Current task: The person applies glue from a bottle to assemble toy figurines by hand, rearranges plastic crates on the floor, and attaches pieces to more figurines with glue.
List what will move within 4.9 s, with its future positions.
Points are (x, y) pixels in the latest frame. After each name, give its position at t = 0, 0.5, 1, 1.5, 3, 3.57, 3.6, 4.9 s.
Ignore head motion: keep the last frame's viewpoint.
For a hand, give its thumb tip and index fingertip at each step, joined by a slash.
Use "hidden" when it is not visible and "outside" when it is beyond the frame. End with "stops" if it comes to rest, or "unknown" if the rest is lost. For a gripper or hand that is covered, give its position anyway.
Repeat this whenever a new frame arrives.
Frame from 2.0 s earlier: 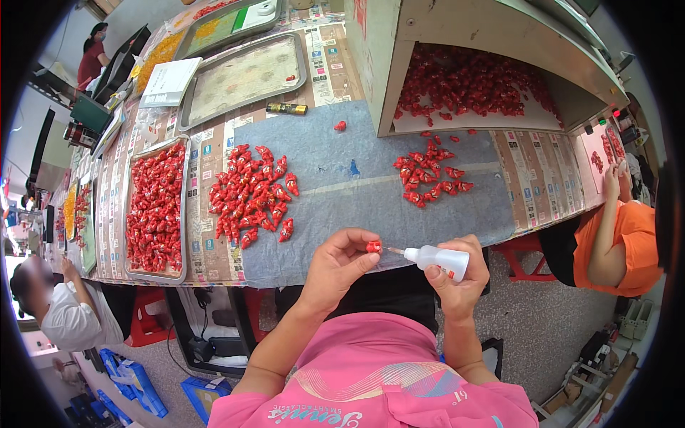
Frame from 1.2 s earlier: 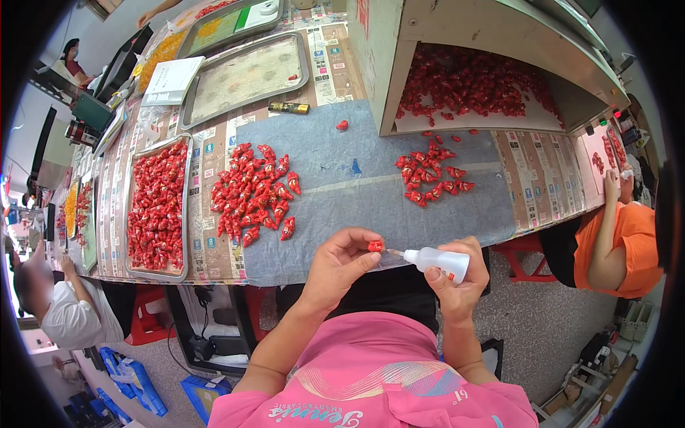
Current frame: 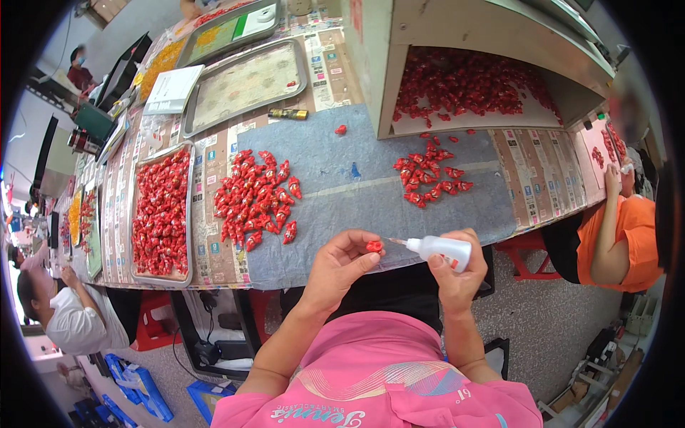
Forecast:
white plastic glue bottle: (441, 250) (367, 203) stops
red toy figurine: (375, 246) (351, 263) (371, 266) (378, 260) (395, 279) (396, 284) (396, 284) (379, 275)
small red figurine piece: (453, 139) (453, 139) (453, 139) hidden (399, 277) (400, 282) (400, 282) (382, 275)
left hand: (377, 257)/(375, 240) (354, 273)/(349, 255) (371, 275)/(368, 257) (370, 271)/(375, 249) (385, 284)/(390, 273) (388, 289)/(393, 280) (388, 289)/(392, 280) (372, 283)/(374, 271)
right hand: (425, 257)/(441, 241) (363, 217)/(373, 192) (456, 146)/(456, 141) (437, 212)/(435, 203) (404, 284)/(402, 274) (404, 288)/(405, 279) (404, 288)/(405, 279) (388, 281)/(387, 268)

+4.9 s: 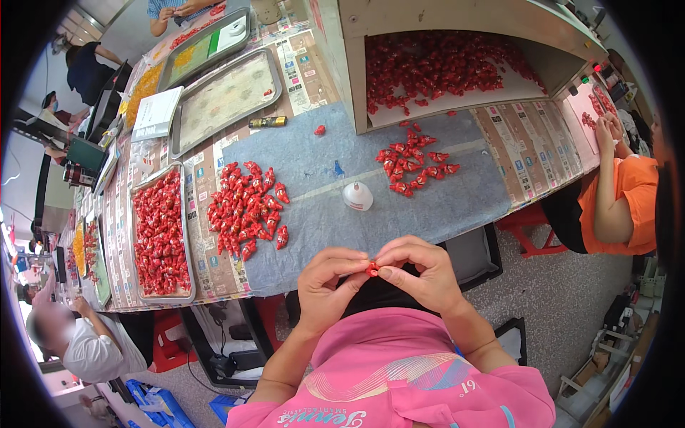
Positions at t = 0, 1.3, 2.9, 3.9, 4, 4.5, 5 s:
white plastic glue bottle: (358, 196) (460, 220) (437, 250) stops
red toy figurine: (372, 269) (302, 226) stops
red toy figurine: (401, 188) (402, 190) (379, 239) stops
left hand: (367, 277)/(366, 265) (389, 206)/(395, 188) (378, 247)/(382, 231) stops
right hand: (382, 274)/(379, 261) (446, 229)/(453, 201) (421, 264)/(441, 239) stops

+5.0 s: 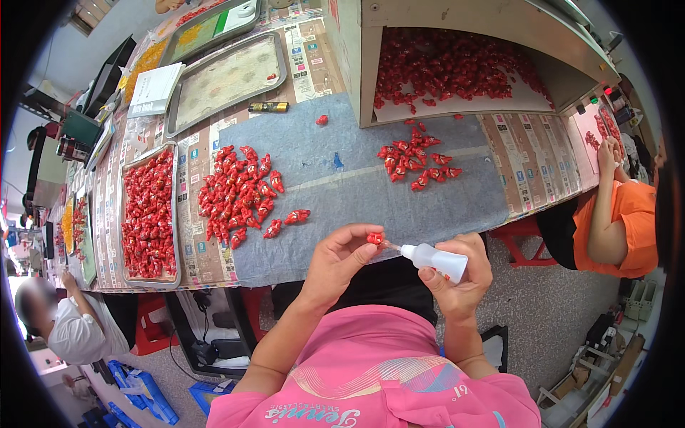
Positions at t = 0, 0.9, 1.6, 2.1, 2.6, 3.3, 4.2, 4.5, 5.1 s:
white plastic glue bottle: (438, 260) (434, 238) (370, 198) stops
red toy figurine: (376, 239) (366, 238) (354, 259) (356, 257) (366, 255) (378, 263) (384, 269) stops
small red figurine piece: (422, 126) (422, 126) (422, 126) (428, 123) (383, 255) (383, 263) (388, 268) stops
left hand: (375, 247)/(379, 231) (365, 247)/(370, 232) (355, 270)/(352, 250) (353, 270)/(355, 244) (358, 264)/(366, 243) (368, 270)/(375, 252) unknown
right hand: (418, 269)/(441, 249) (417, 245)/(438, 224) (429, 158)/(431, 143) (429, 128)/(428, 122) (392, 262)/(388, 250) (390, 271)/(390, 261) stops

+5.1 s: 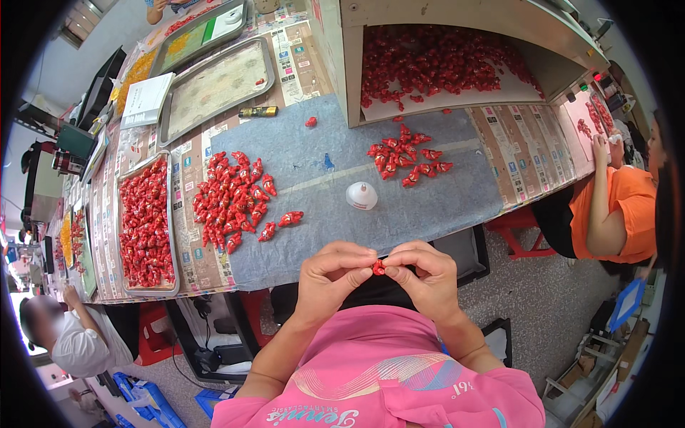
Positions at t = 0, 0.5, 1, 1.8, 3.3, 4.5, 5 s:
white plastic glue bottle: (361, 196) (361, 196) (361, 194) (429, 227) (434, 256) stops
red toy figurine: (378, 267) (366, 265) (300, 214) stops
red toy figurine: (375, 150) (375, 150) (375, 150) (379, 150) (367, 237) stops
right hand: (388, 271)/(386, 262) (377, 268)/(376, 258) (352, 211)/(364, 176) (417, 235)/(422, 205) (412, 268)/(436, 244) stops

